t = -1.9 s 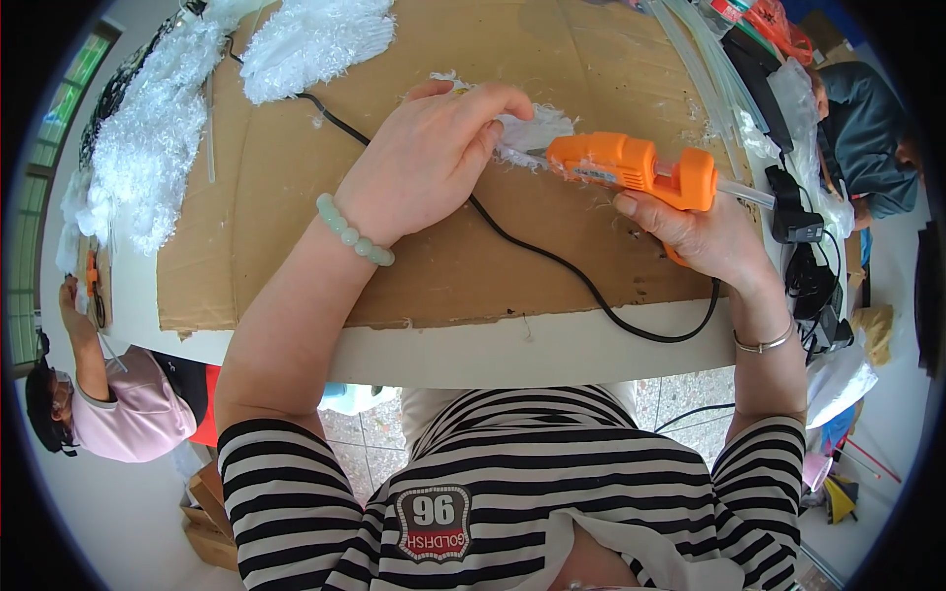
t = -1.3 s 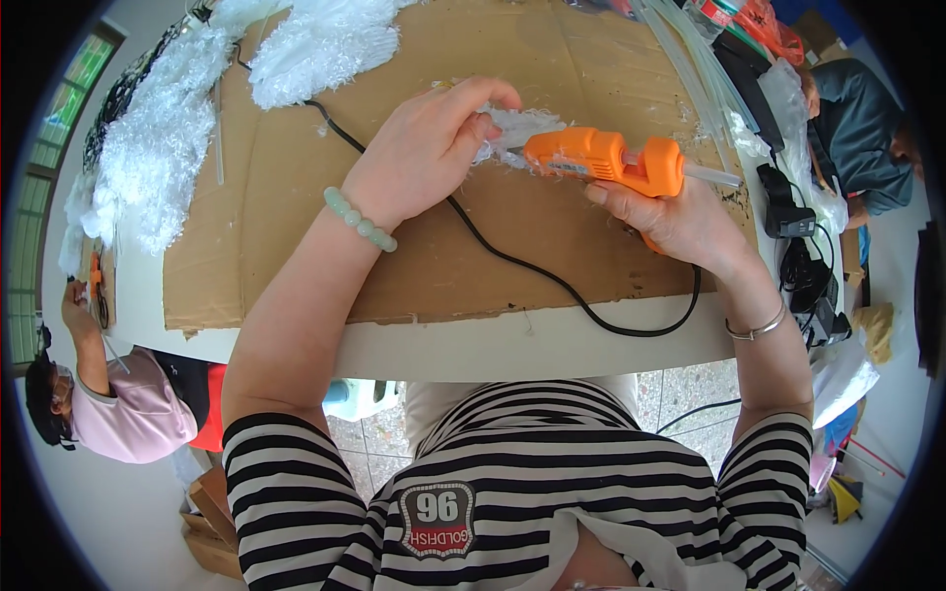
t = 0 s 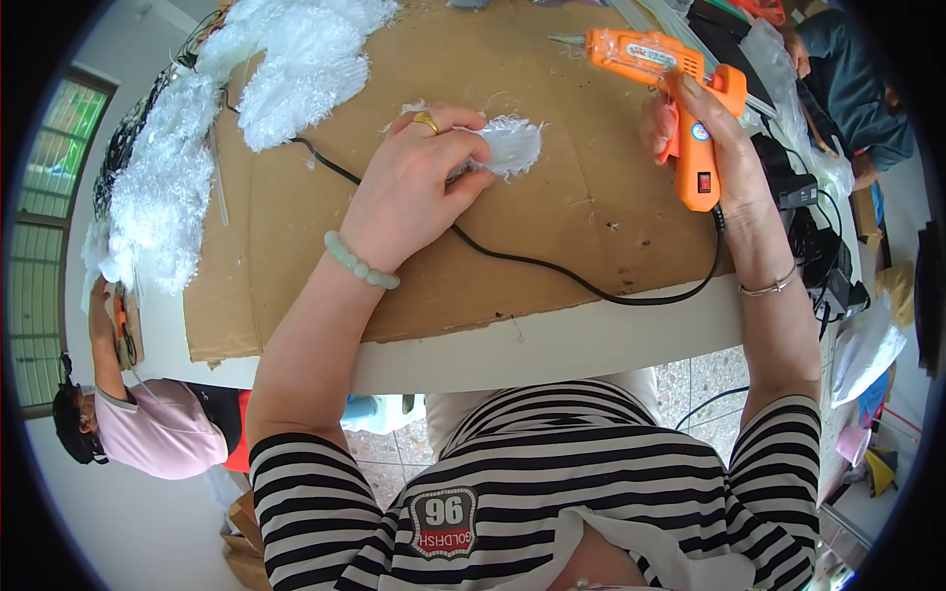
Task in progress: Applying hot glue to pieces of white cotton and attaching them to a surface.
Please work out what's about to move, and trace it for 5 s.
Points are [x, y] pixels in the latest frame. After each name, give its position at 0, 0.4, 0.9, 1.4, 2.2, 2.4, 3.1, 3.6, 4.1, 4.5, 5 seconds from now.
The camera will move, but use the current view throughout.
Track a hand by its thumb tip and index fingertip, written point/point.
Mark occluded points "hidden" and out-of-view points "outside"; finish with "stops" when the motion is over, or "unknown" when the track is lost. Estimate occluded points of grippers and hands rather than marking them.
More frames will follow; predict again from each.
orange hot glue gun: [680, 86] [673, 88] [685, 82] [661, 87] [659, 83] [658, 83] [671, 83] [703, 75] [688, 74] [684, 77] [676, 76]
white fluffy fabric piece: [495, 145] [487, 142] [462, 142] [464, 131] [467, 133] [475, 130] [478, 136] [479, 139] [442, 142] [466, 139] [452, 135]
left hand: [481, 178]/[475, 164] [467, 159]/[467, 152] [435, 150]/[444, 144] [497, 146]/[484, 126] [483, 141]/[482, 142] [510, 133]/[481, 139] [489, 126]/[499, 121] [482, 141]/[490, 140] [459, 110]/[460, 116] [466, 128]/[471, 122] [432, 149]/[452, 134]
right hand: [682, 71]/[674, 121] [674, 78]/[654, 107] [682, 64]/[661, 88] [658, 67]/[620, 76] [654, 66]/[617, 74] [655, 68]/[614, 66] [665, 62]/[634, 78] [696, 41]/[677, 35] [676, 60]/[648, 70] [672, 62]/[641, 74] [663, 62]/[637, 81]

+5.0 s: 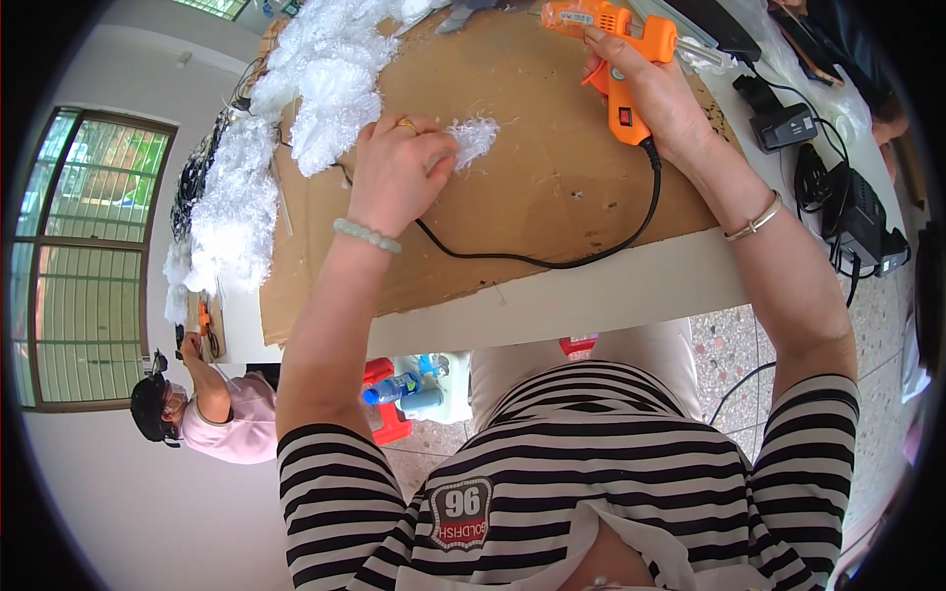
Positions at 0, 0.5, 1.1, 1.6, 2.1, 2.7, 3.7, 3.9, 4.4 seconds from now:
white fluffy fabric piece: [461, 142] [442, 149] [449, 151] [372, 139] [323, 180] [213, 267] hidden hidden hidden
white fluffy fabric piece: hidden hidden hidden hidden hidden [350, 115] [350, 115] [332, 118] [320, 112]
left hand: [438, 156]/[451, 142] [342, 136]/[346, 125] [430, 162]/[400, 138] [358, 147]/[353, 131] [319, 191]/[314, 179] [219, 246]/[208, 257] [314, 149]/[306, 129] [282, 118]/[282, 119] [272, 87]/[282, 81]
right hand: [596, 33]/[587, 58] [595, 35]/[581, 46] [595, 37]/[592, 58] [600, 36]/[592, 56] [604, 37]/[588, 42] [622, 36]/[608, 49] [599, 37]/[593, 49] [588, 38]/[589, 57] [585, 42]/[583, 56]

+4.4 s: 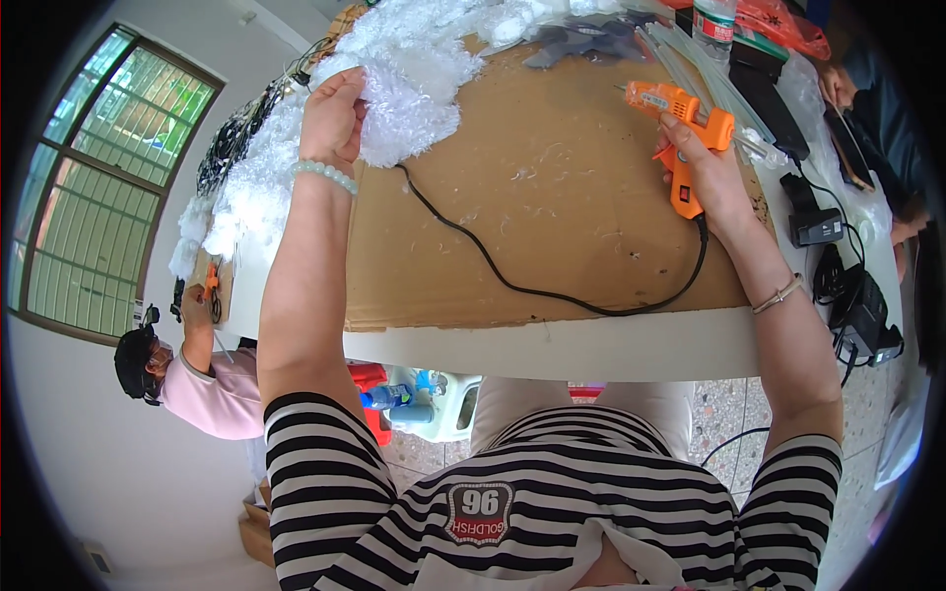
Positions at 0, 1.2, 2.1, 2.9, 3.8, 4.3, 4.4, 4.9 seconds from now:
orange hot glue gun: [684, 124] [693, 122] [692, 121] [706, 117] stops
white fluffy fabric piece: [393, 109] [563, 165] [542, 183] [551, 188] [534, 191] stops
left hand: [360, 71]/[369, 68] [519, 160]/[507, 135] [523, 205]/[522, 184] [573, 163]/[572, 134] [601, 85]/[599, 69] [613, 93]/[594, 77] [609, 94]/[592, 72] [579, 115]/[562, 80]
right hand: [667, 117]/[660, 127] [673, 111]/[667, 120] [673, 113]/[664, 119] [691, 107]/[674, 111] [690, 102]/[681, 113] stops

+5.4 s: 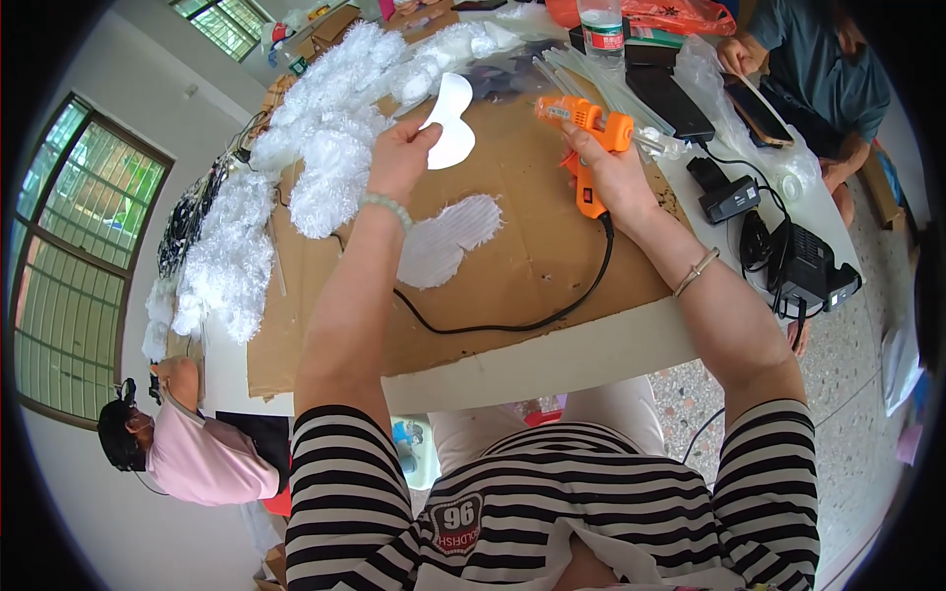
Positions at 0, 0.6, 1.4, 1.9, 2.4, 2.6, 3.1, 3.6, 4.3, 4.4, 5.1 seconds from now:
orange hot glue gun: [591, 133] [590, 132] [588, 133] [589, 133] [586, 133] [587, 134] [552, 136] [486, 173] [480, 180] stops
clear plastic wing-shaped cutout: [449, 124] [408, 181] [455, 235] [457, 236] [458, 235] [458, 235] [456, 234] hidden hidden hidden hidden
left hand: [435, 131]/[439, 130] [374, 208]/[390, 184] [429, 223]/[443, 215] [431, 224]/[446, 218] [432, 227]/[447, 221] [432, 226]/[446, 217] [436, 228]/[436, 204] [412, 219]/[404, 198] [384, 224]/[391, 208] [396, 235]/[406, 218] [432, 301]/[425, 288]
right hand: [565, 126]/[566, 134] [572, 127]/[569, 142] [572, 128]/[569, 147] [572, 129]/[570, 150] [570, 130]/[569, 152] [571, 130]/[569, 152] [536, 134]/[525, 140] [470, 167]/[467, 184] [466, 175]/[466, 189] [467, 174]/[468, 188] [457, 186]/[454, 191]

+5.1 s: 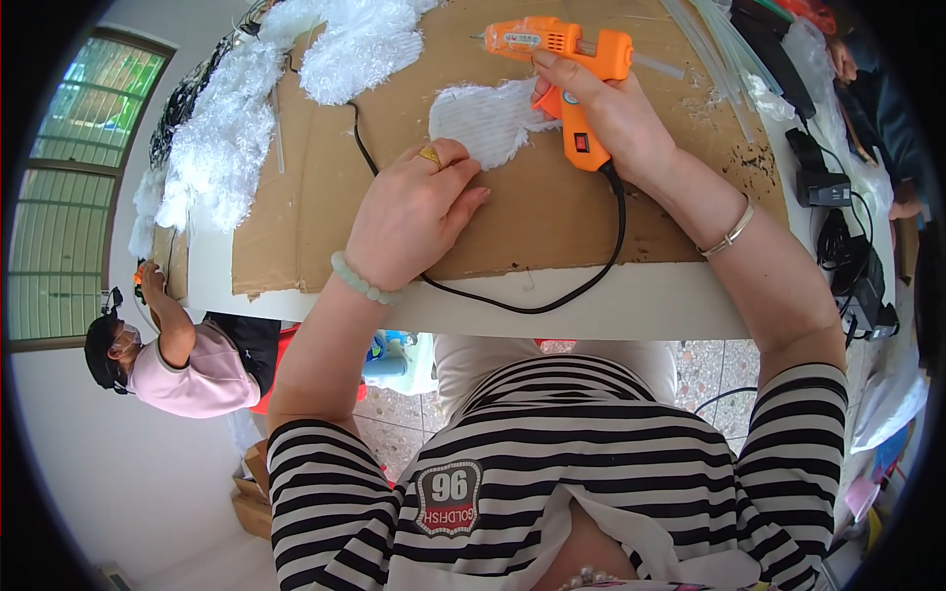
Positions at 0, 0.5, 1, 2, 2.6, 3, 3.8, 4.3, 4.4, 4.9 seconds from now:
orange hot glue gun: [569, 65] [569, 62] [586, 41] [651, 63] [649, 75] [649, 76] [606, 84] [580, 87] [595, 71] [655, 66]
left hand: [477, 192]/[472, 175] [482, 180]/[476, 158] [538, 193]/[545, 141] [544, 189]/[546, 140] [545, 190]/[543, 142] [541, 191]/[545, 140] [541, 191]/[535, 145] [541, 192]/[535, 147] stops
right hand: [542, 58]/[528, 64] [544, 59]/[528, 63] [577, 36]/[556, 46] [626, 76]/[646, 95] [623, 91]/[636, 96] [627, 94]/[638, 97] [585, 107]/[608, 112] [560, 111]/[592, 117] [573, 96]/[595, 106] [634, 83]/[639, 84]

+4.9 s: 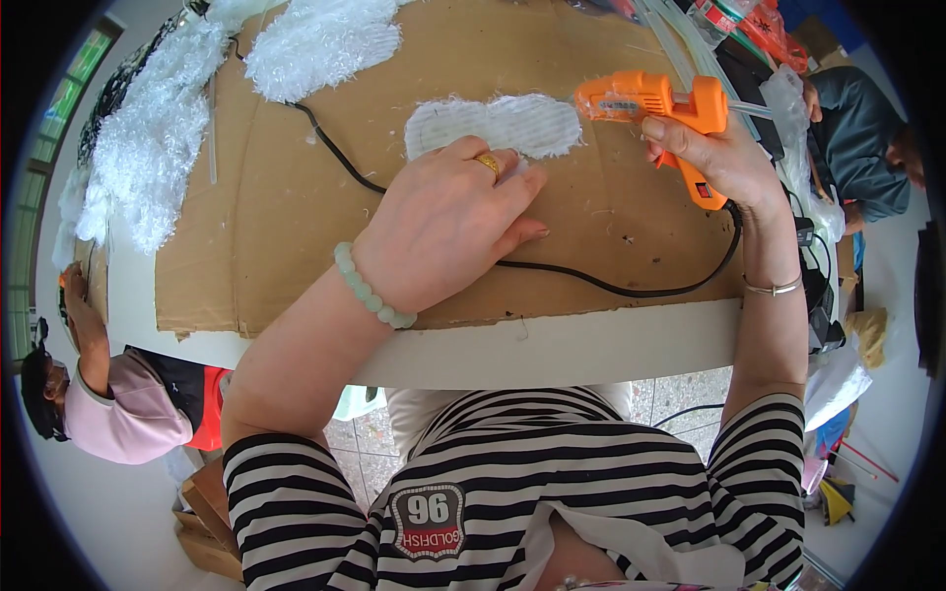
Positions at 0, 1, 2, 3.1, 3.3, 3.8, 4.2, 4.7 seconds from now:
orange hot glue gun: [665, 109] [604, 114] [537, 100] [514, 82] [517, 70] [511, 71] [524, 69] [603, 64]
left hand: [527, 226]/[526, 182] [528, 231]/[513, 199] stops
right hand: [645, 125]/[639, 121] [584, 141]/[598, 141] [521, 136]/[536, 122] [487, 118]/[509, 112] [485, 103]/[495, 94] [479, 107]/[492, 95] [493, 95]/[520, 96] [592, 49]/[566, 67]

